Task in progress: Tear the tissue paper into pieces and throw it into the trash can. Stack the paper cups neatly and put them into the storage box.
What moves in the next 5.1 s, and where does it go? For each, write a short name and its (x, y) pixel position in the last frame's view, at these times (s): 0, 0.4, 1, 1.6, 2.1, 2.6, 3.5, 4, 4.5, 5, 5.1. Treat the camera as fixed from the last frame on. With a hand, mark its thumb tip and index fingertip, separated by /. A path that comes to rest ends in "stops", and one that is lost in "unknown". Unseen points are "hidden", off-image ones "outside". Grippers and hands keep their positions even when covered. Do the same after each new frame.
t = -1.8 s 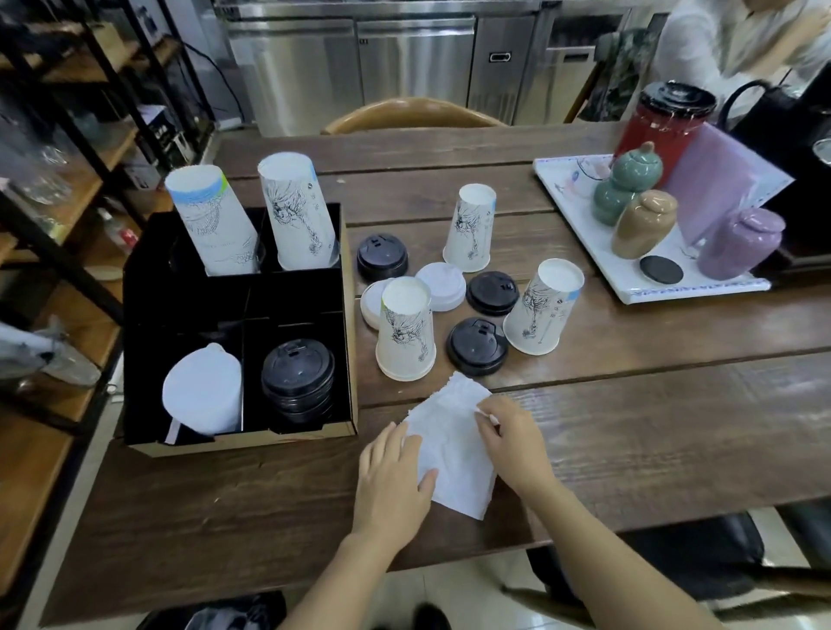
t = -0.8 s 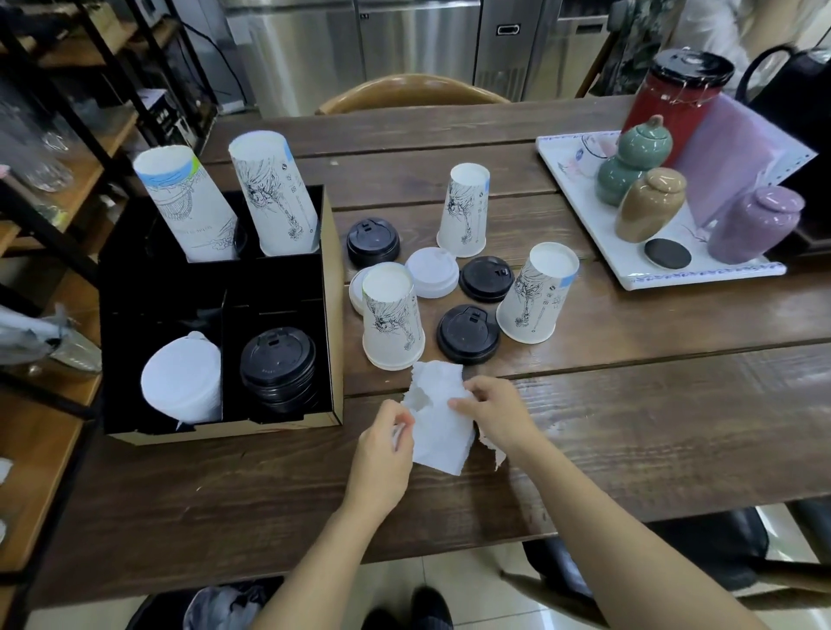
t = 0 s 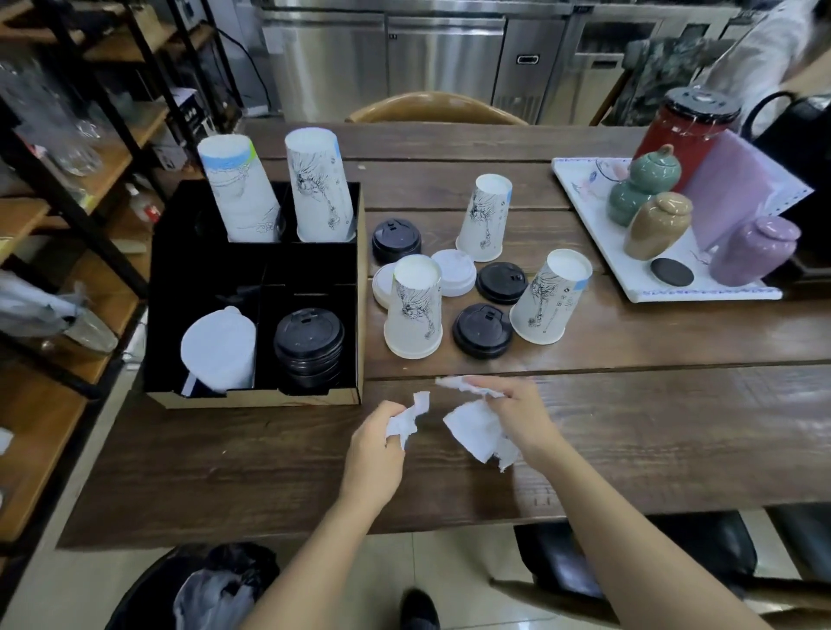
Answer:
white tissue paper: (478, 426) (345, 511) outside outside (202, 612) outside outside hidden hidden hidden hidden
torn white tissue piece: (408, 417) (227, 526) outside outside outside outside hidden hidden hidden hidden hidden
left hand: (387, 432)/(413, 418) (236, 498)/(224, 542) outside outside outside outside outside (318, 386)/(271, 321) (415, 307)/(376, 254) (436, 306)/(392, 253) (438, 308)/(403, 260)
right hand: (488, 397)/(461, 393) (320, 447)/(358, 473) outside/(50, 624) outside/(133, 614) outside/(210, 589) outside/(48, 621) outside (317, 390)/(375, 279) (425, 311)/(467, 234) (409, 315)/(445, 255) (408, 312)/(438, 258)

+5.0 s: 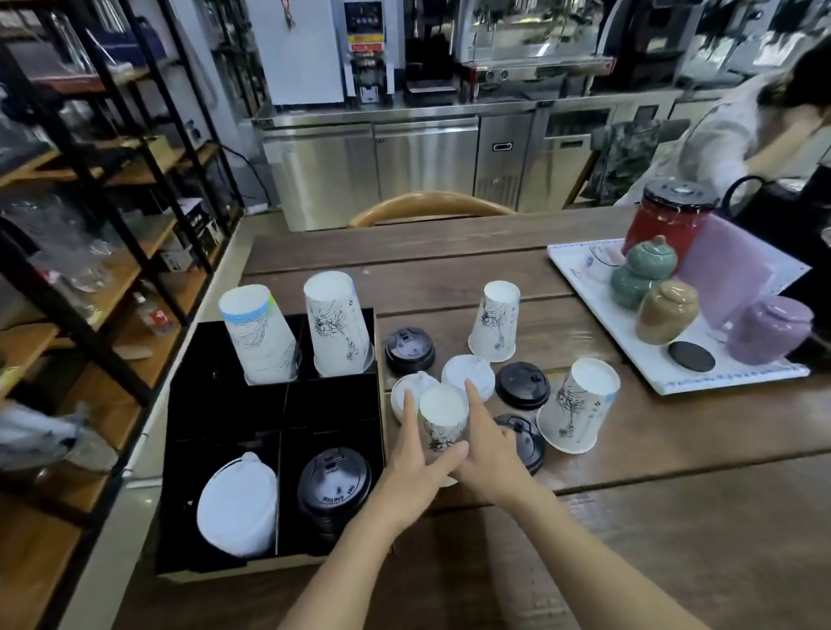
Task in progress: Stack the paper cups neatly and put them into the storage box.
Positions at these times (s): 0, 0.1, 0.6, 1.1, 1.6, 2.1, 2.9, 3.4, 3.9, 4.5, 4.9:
white printed paper cup: (443, 426) (447, 427) (494, 357) (621, 329) (591, 398) (587, 402) (537, 251) (502, 302) (502, 305) (500, 286) (495, 316)
white printed paper cup: (578, 405) (578, 405) (578, 405) (578, 405) (580, 416) (582, 427) (531, 284) hidden hidden hidden hidden
left hand: (466, 445)/(412, 384) (468, 446)/(422, 389) (496, 348)/(484, 309) (631, 345)/(601, 300) (604, 386)/(602, 367) (571, 365)/(572, 380) (514, 232)/(526, 250) (479, 261)/(487, 282) (486, 291)/(487, 304) (479, 278)/(487, 279) (466, 305)/(468, 315)
right hand: (435, 450)/(464, 376) (434, 448)/(458, 380) (472, 371)/(493, 317) (595, 337)/(632, 295) (615, 425)/(596, 379) (606, 378)/(570, 384) (562, 227)/(531, 250) (538, 271)/(531, 287) (523, 287)/(493, 297) (526, 274)/(498, 291) (521, 298)/(510, 317)

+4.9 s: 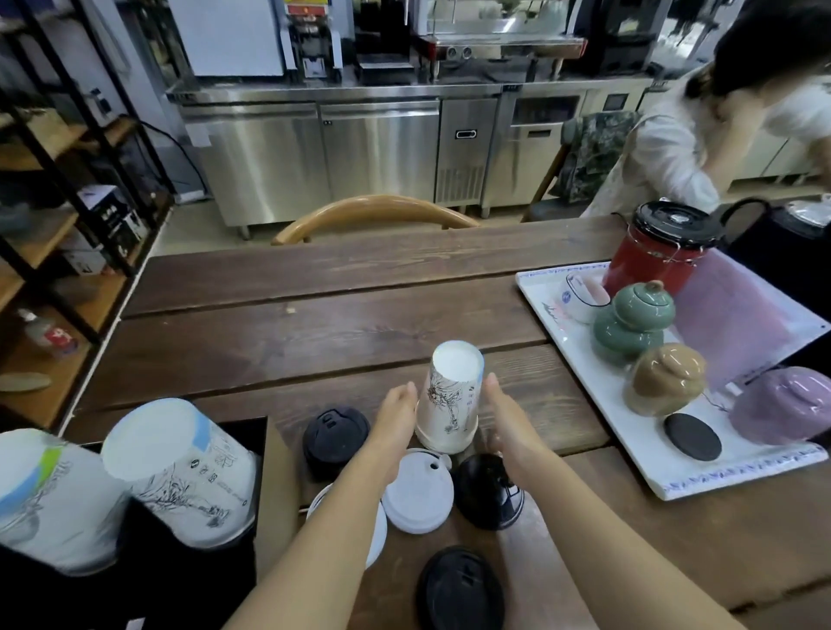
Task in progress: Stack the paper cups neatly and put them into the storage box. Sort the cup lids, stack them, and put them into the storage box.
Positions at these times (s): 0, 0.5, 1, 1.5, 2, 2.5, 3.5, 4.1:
white printed paper cup: (451, 394) (451, 380) (394, 313) (153, 341) (117, 342) (184, 411) (168, 461) (168, 461)
white printed paper cup: (454, 427) (444, 425) (377, 409) (106, 520) (47, 525) (143, 562) hidden hidden
left hand: (412, 380)/(417, 387) (419, 356)/(440, 372) (334, 296)/(368, 316) (9, 331)/(123, 338) outside/(92, 359) (93, 413)/(158, 408) (421, 566)/(393, 523) (462, 610)/(430, 569)
right hand: (485, 373)/(472, 386) (476, 361)/(444, 376) (437, 279)/(382, 317) (191, 280)/(166, 334) (147, 292)/(118, 376) (199, 371)/(181, 413) (442, 503)/(474, 475) (468, 589)/(479, 546)

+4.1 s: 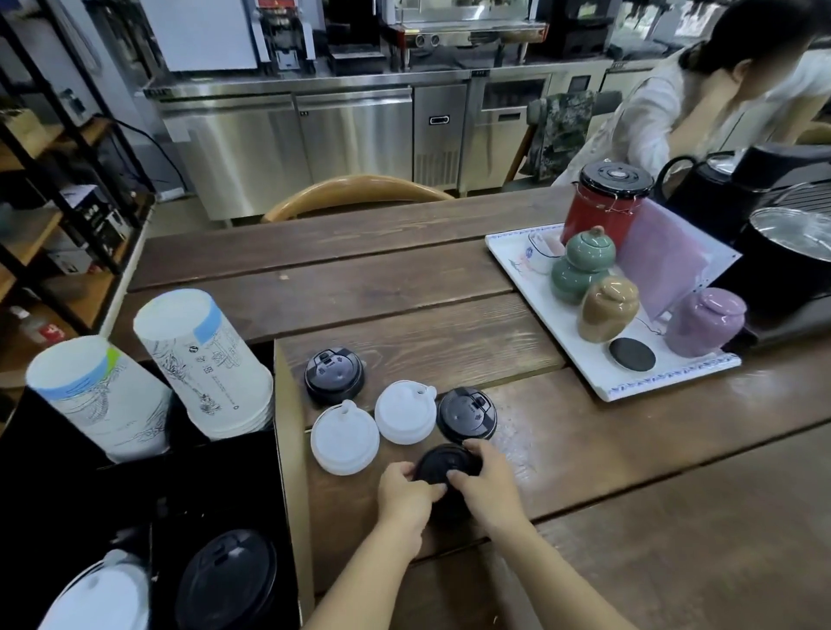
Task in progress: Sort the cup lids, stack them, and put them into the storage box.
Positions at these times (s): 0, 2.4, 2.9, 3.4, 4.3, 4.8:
black cup lid: (448, 475) hidden hidden (465, 409) hidden hidden
black cup lid: (334, 375) (327, 372) (425, 341) (490, 382) (477, 401) (465, 383)
right hand: (449, 473)/(458, 445) (321, 400)/(336, 338) (402, 361)/(450, 313) (462, 397)/(522, 363) (477, 392)/(489, 401) (467, 378)/(484, 366)

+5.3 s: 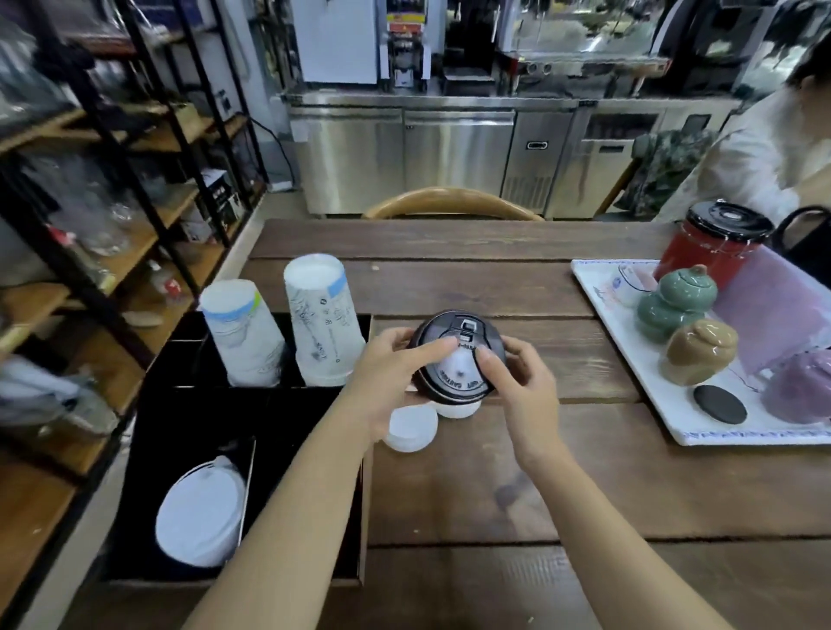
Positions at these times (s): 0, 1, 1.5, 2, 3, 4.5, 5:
black cup lid: (456, 356) (305, 486) (298, 485) stops
white cup lid: (409, 425) (409, 425) (409, 425) (408, 411) (425, 444) (469, 404) (469, 404)
white cup lid: (457, 404) (457, 404) (457, 404) (457, 404) (457, 404) (457, 404) (470, 419)
left hand: (456, 342)/(443, 339) (274, 472)/(285, 490) (255, 445)/(255, 440) (422, 427)/(415, 383) (444, 423)/(401, 405) (465, 388)/(447, 390) (464, 376)/(454, 378)
right hand: (476, 349)/(479, 336) (314, 468)/(324, 475) (338, 436)/(349, 439) (434, 441)/(439, 430) (434, 429)/(444, 410) (478, 390)/(473, 393) (479, 387)/(477, 399)

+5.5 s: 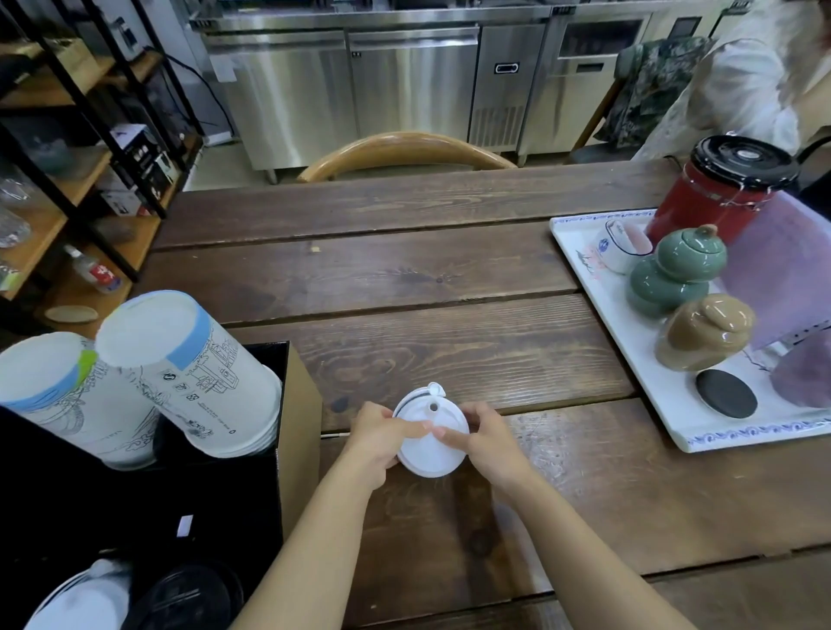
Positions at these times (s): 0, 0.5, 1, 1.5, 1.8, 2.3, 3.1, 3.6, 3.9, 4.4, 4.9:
white cup lid: (430, 433) (412, 420) (147, 612) outside outside outside outside stops
white cup lid: (431, 448) (414, 450) outside outside hidden hidden hidden hidden hidden hidden hidden
paper cup stack with blue-green band: (78, 400) (78, 400) (78, 400) (78, 400) (78, 400) (78, 400) (78, 400) (78, 400) (78, 400) (86, 403) (103, 392)
left hand: (433, 424)/(405, 416) (395, 399)/(376, 387) (111, 556)/(133, 517) outside outside outside (34, 497)/(31, 456) (155, 384)/(146, 324) (179, 417)/(164, 346) outside outside/(39, 387)
right hand: (429, 426)/(443, 413) (434, 394)/(436, 390) (226, 501)/(232, 501) outside/(76, 603) outside/(54, 599) (57, 615)/(113, 578) (181, 437)/(214, 399) (126, 487)/(189, 371) (168, 451)/(237, 360) (71, 513)/(57, 428) (50, 493)/(74, 407)

